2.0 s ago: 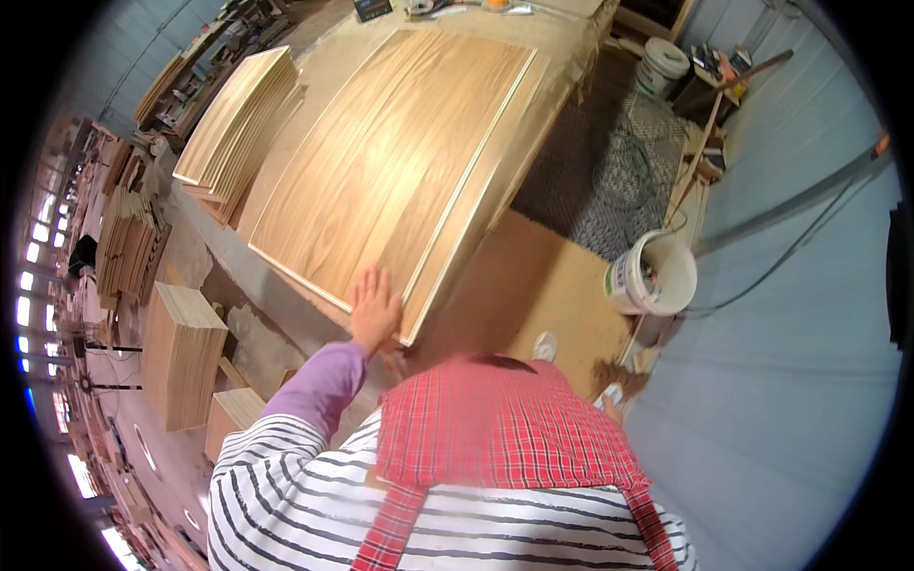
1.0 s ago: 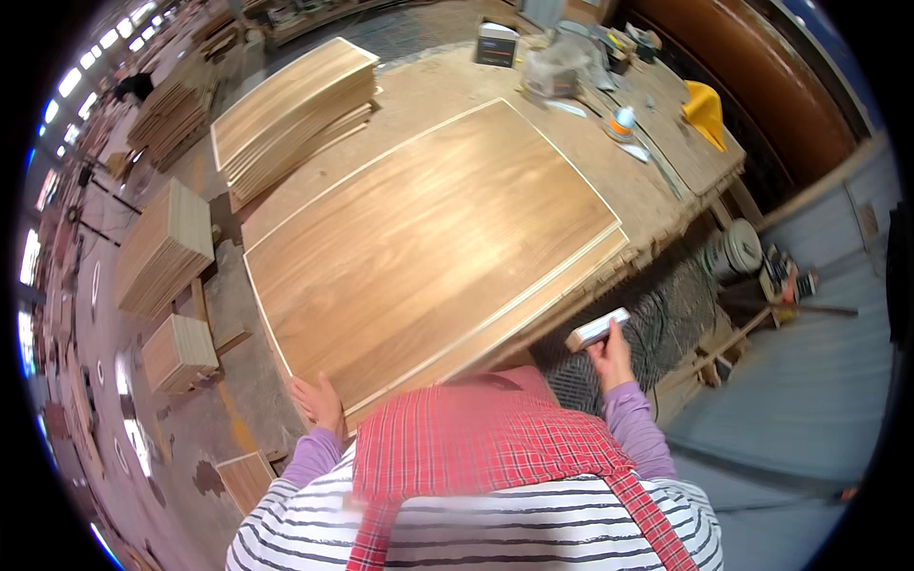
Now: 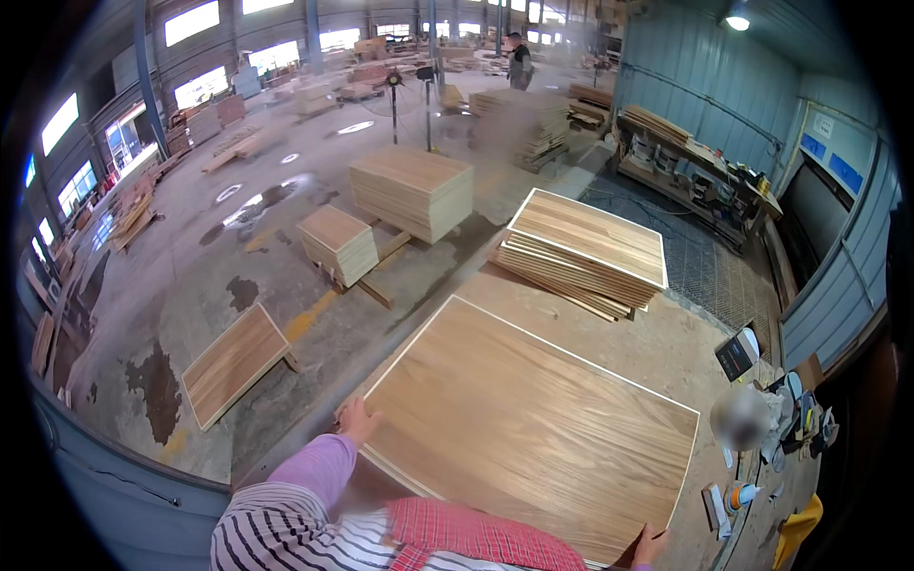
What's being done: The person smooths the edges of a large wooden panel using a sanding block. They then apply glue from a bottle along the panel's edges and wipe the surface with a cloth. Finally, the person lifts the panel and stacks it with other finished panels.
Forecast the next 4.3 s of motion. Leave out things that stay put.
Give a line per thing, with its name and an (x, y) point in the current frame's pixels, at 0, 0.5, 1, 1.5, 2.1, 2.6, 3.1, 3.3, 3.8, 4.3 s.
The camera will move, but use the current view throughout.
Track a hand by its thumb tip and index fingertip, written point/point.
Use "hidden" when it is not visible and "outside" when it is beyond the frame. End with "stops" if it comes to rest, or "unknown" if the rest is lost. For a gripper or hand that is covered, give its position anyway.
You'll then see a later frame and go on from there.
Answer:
large wooden panels with pale edges: (526, 425) (522, 426) (519, 432) (516, 434) (446, 415) (441, 429) (447, 436) (446, 438) (402, 398) (288, 325)
left hand: (381, 415)/(362, 398) (372, 421)/(354, 403) (361, 426)/(345, 412) (354, 423)/(345, 417) (295, 416)/(289, 412) (291, 399)/(288, 403) (297, 388)/(296, 402) (295, 386)/(294, 400) (258, 359)/(267, 378) (167, 354)/(181, 361)
right hand: (649, 523)/(673, 523) (654, 518)/(667, 527) (654, 524)/(659, 535) (654, 521)/(659, 536) (608, 502)/(618, 514) (614, 483)/(620, 490) (630, 485)/(635, 495) (636, 487)/(634, 494) (597, 439)/(603, 440) (419, 309)/(421, 324)

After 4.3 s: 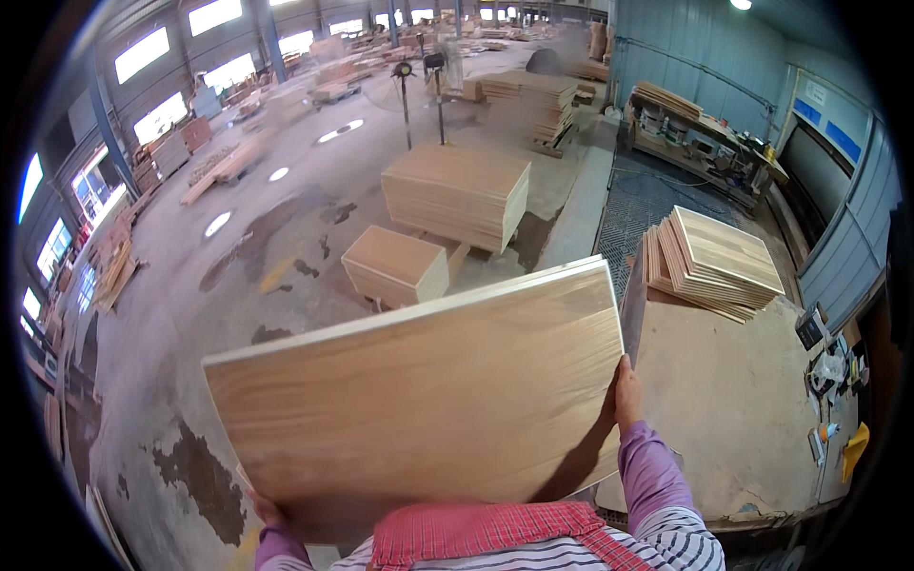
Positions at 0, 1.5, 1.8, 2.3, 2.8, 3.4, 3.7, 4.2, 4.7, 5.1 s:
large wooden panels with pale edges: (428, 407) (501, 225) (524, 203) (518, 175) (493, 184) (493, 206) (491, 197) (467, 188) (460, 186) (457, 184)
left hand: (250, 482)/(266, 479) (333, 260)/(339, 270) (371, 213)/(382, 224) (385, 192)/(388, 205) (383, 188)/(382, 199) (400, 199)/(397, 210) (410, 190)/(406, 202) (401, 177)/(390, 181) stops
right hand: (632, 360)/(619, 370) (641, 234)/(634, 246) (648, 230)/(642, 244) (644, 202)/(642, 216) (615, 203)/(618, 221) (610, 221)/(600, 233) (605, 208)/(599, 224) (553, 211)/(558, 224) (549, 198)/(552, 205) (542, 195)/(544, 202)

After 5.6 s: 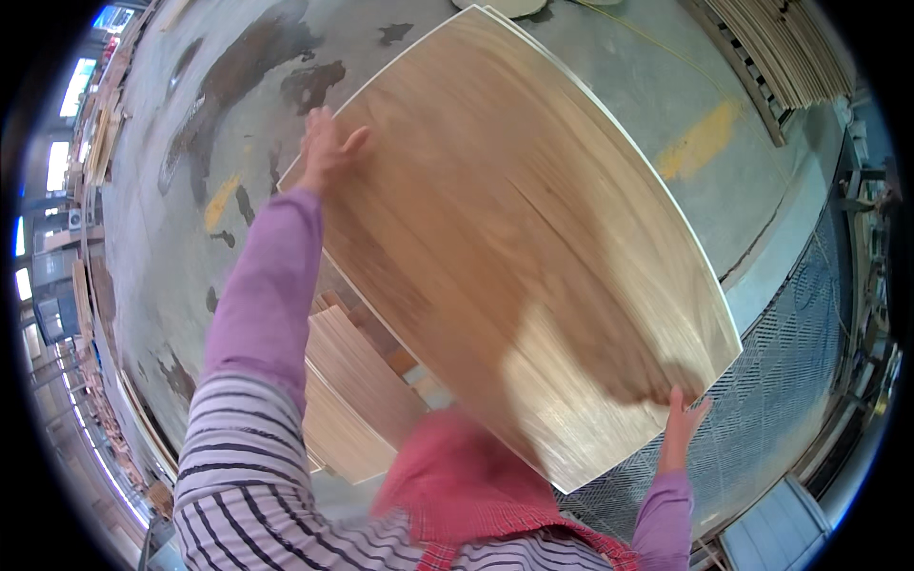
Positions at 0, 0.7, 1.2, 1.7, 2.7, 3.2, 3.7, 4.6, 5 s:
large wooden panels with pale edges: (514, 243) (496, 232) (499, 236) (546, 289) (531, 247) (521, 250) (515, 245) (536, 210) (528, 208)
left hand: (356, 132)/(322, 114) (377, 270)/(368, 257) (372, 266)/(370, 255) (508, 409)/(499, 402) (522, 401)/(513, 398) (339, 212)/(346, 211) (346, 203)/(353, 206) (402, 245)/(390, 249) (395, 251)/(387, 249)
right hand: (677, 385)/(699, 385) (574, 91)/(611, 89) (581, 89)/(614, 80) (733, 279)/(732, 287) (721, 281)/(723, 278) (693, 397)/(691, 388) (687, 401)/(665, 394) (637, 95)/(644, 108) (625, 93)/(638, 106)

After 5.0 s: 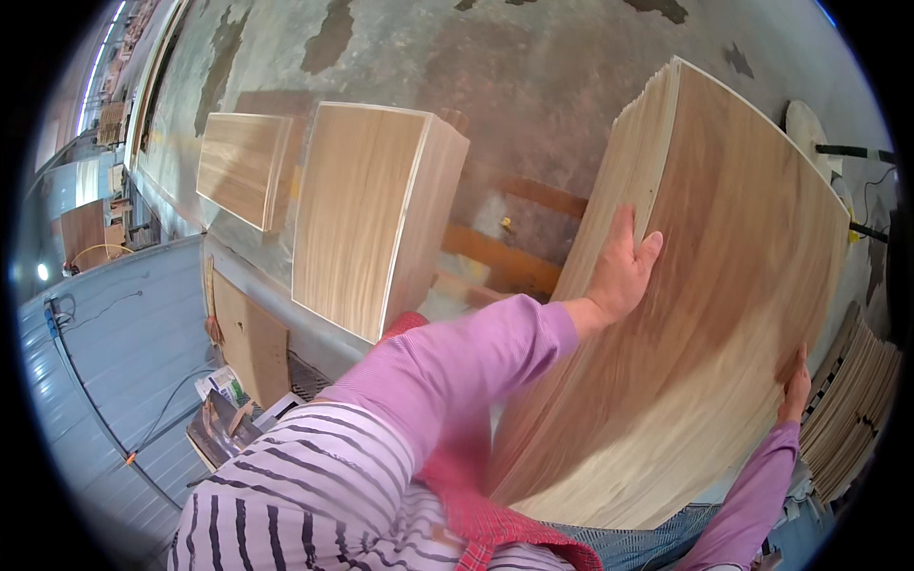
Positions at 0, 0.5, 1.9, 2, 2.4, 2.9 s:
large wooden panels with pale edges: (707, 314) (697, 313) (651, 397) (650, 395) (660, 391) (653, 369)
left hand: (657, 237)/(630, 207) (651, 233)/(618, 197) (530, 465)/(510, 435) (529, 462)/(511, 435) (531, 457)/(523, 432) (355, 405)/(352, 384)
right hand: (805, 345)/(793, 351) (805, 359)/(797, 352) (704, 485)/(698, 481) (704, 485)/(697, 480) (698, 484)/(705, 483) (514, 454)/(571, 440)

